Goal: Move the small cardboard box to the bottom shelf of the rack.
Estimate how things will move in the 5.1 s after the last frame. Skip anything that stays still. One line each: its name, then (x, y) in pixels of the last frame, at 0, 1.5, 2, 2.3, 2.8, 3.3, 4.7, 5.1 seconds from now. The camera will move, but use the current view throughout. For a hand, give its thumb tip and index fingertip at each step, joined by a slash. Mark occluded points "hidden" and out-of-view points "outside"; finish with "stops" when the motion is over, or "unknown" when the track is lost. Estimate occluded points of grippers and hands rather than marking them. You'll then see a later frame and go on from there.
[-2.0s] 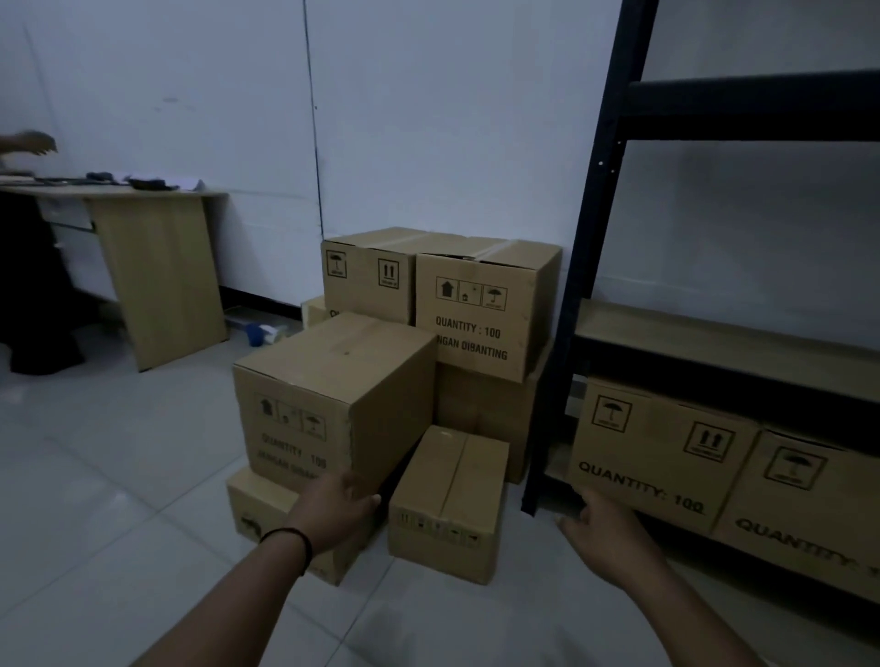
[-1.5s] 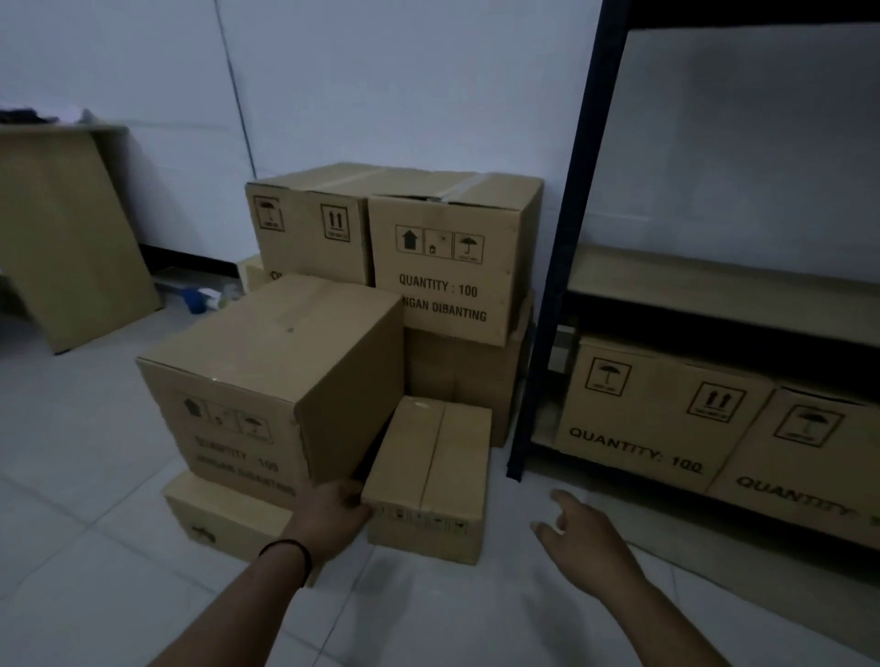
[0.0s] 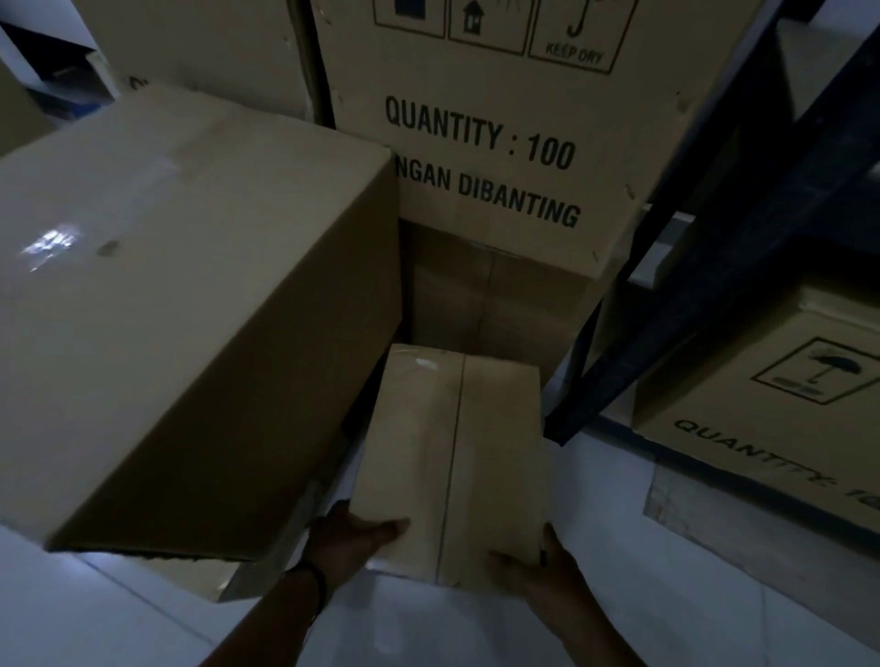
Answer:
small PICO cardboard box: (451, 468) outside hidden hidden hidden hidden hidden hidden
left hand: (417, 517)/(366, 496) outside unknown

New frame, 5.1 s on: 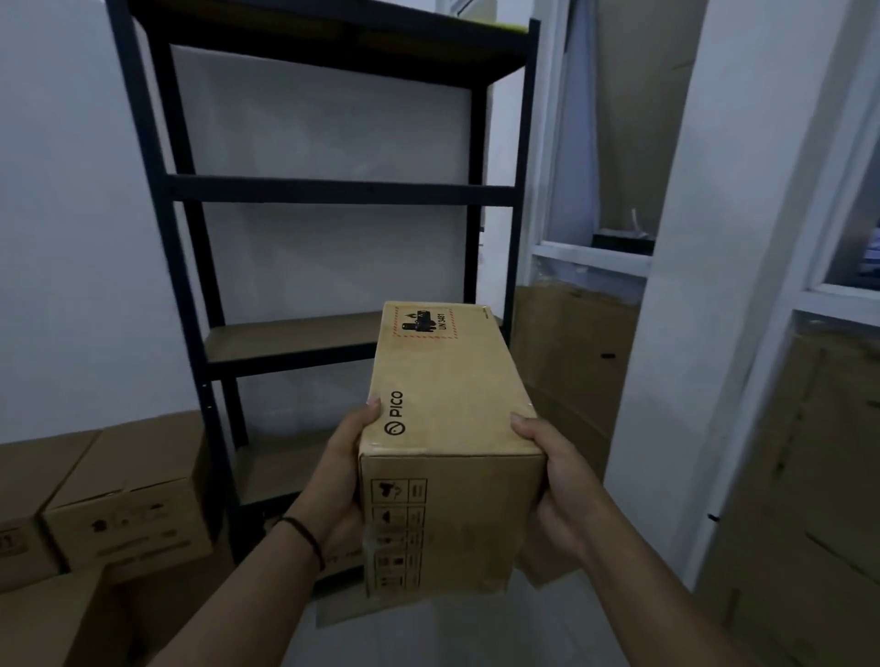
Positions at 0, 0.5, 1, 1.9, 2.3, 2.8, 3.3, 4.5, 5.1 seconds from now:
small PICO cardboard box: (443, 443) (553, 404) (540, 401) (486, 419) (486, 409) (477, 405) (473, 412) (475, 402) (471, 402)
left hand: (379, 403)/(418, 408) (515, 361)/(545, 365) (507, 365)/(528, 371) (463, 392)/(476, 397) (470, 384)/(478, 391) (465, 377)/(468, 384) (459, 389)/(464, 395) (471, 397)/(464, 391) (462, 388)/(456, 385)
right hand: (509, 414)/(488, 402) (615, 370)/(593, 365) (588, 373)/(573, 369) (513, 393)/(505, 391) (510, 383)/(504, 378) (499, 381)/(496, 378) (486, 385)/(488, 387) (499, 397)/(509, 404) (488, 391)/(494, 399)

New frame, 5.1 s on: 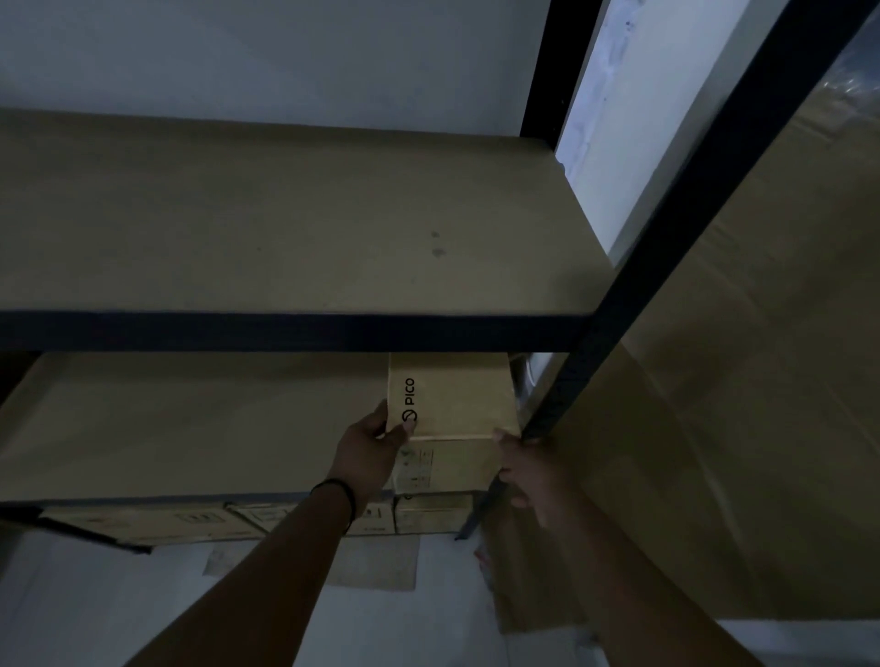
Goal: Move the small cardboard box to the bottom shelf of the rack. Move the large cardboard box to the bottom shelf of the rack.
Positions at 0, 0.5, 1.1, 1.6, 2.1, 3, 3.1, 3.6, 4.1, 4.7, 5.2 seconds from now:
small PICO cardboard box: (451, 419) (453, 420) (453, 414) (454, 388) stops
left hand: (411, 421)/(408, 396) (412, 420)/(405, 403) (387, 437)/(346, 398) outside/(152, 609) unknown
right hand: (493, 426)/(502, 447) (496, 426)/(501, 452) (518, 469)/(514, 493) outside/(494, 615) unknown

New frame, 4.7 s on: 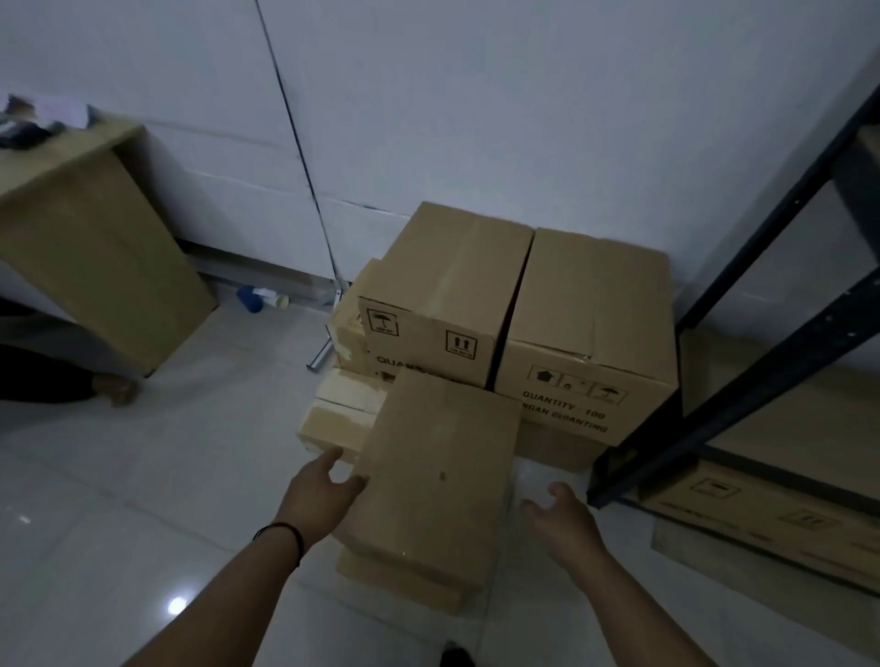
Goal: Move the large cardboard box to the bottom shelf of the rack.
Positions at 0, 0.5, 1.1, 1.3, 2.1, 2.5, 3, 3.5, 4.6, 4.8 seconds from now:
large cardboard box printed QUANTITY: 100: (432, 479) (432, 479) (439, 483) (439, 486) (436, 515) (462, 548) (507, 502) (495, 425) hidden hidden
left hand: (367, 470)/(339, 443) (369, 457)/(347, 433) (368, 481)/(346, 453) (371, 497)/(359, 480) (378, 506)/(353, 496) (391, 522)/(370, 498) (395, 449)/(401, 422) (298, 270)/(335, 291) unknown
right hand: (520, 495)/(547, 487) (497, 496)/(530, 496) (468, 521)/(506, 527) (460, 523)/(503, 527) (461, 537)/(492, 551) (500, 581)/(538, 606) (573, 557)/(629, 577) (623, 558)/(619, 531) unknown

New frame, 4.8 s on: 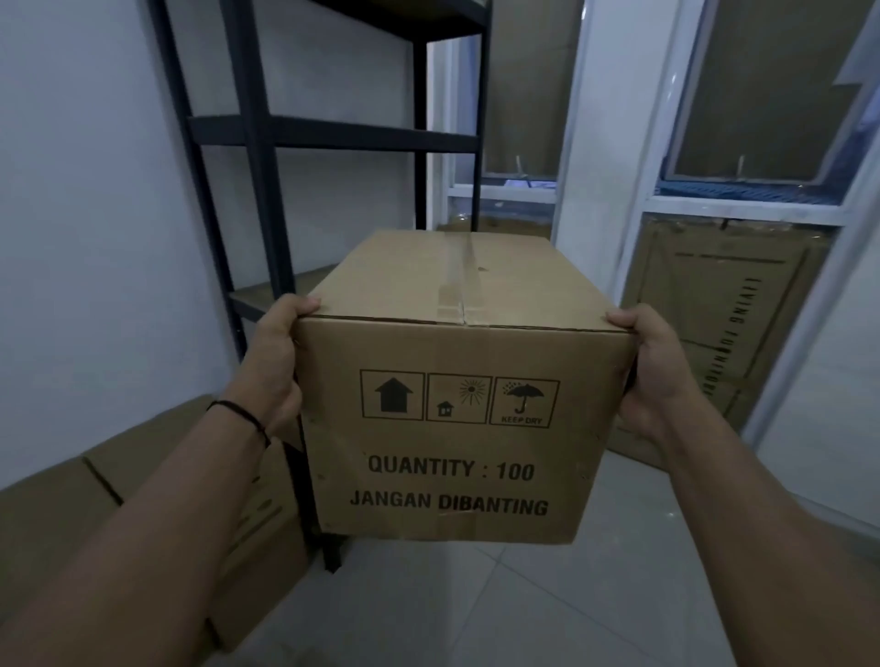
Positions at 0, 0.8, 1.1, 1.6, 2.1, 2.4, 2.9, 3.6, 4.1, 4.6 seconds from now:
large cardboard box printed QUANTITY: 100: (461, 385) (668, 362) (648, 348) (631, 325) (657, 305) (646, 301) (596, 299) (562, 307) (538, 314) (493, 314)
left hand: (322, 298)/(339, 311) (560, 294)/(564, 302) (558, 291)/(566, 295) (564, 281)/(572, 280) (594, 272)/(603, 278) (585, 277)/(595, 279) (544, 276)/(548, 283) (523, 300)/(524, 302) (503, 315)/(503, 315) (459, 317)/(458, 317)
right hand: (605, 311)/(572, 318) (807, 319)/(764, 315) (765, 313)/(734, 315) (726, 301)/(704, 301) (728, 281)/(716, 283) (704, 273)/(689, 279) (644, 273)/(629, 276) (580, 280)/(570, 282) (550, 287)/(540, 290) (510, 292)/(499, 295)

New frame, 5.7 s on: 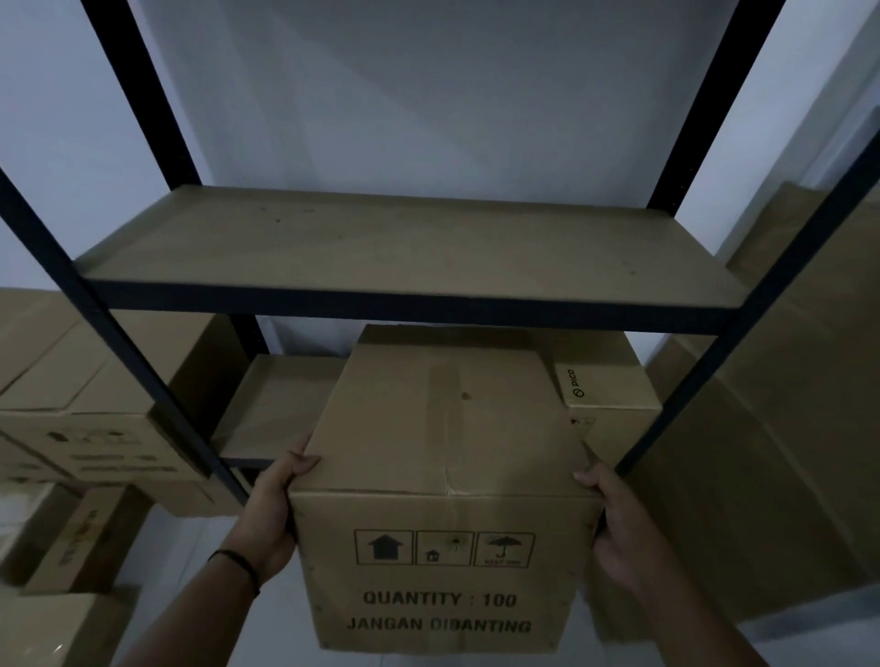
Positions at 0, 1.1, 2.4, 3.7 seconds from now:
large cardboard box printed QUANTITY: 100: (444, 484) (457, 448) (466, 414) (476, 392)
left hand: (319, 455)/(339, 437) (381, 460)/(359, 457) (404, 429)/(382, 390) (416, 374)/(394, 343)
right hand: (569, 474)/(549, 452) (517, 519)/(558, 465) (544, 425)/(567, 430) (556, 378)/(557, 370)

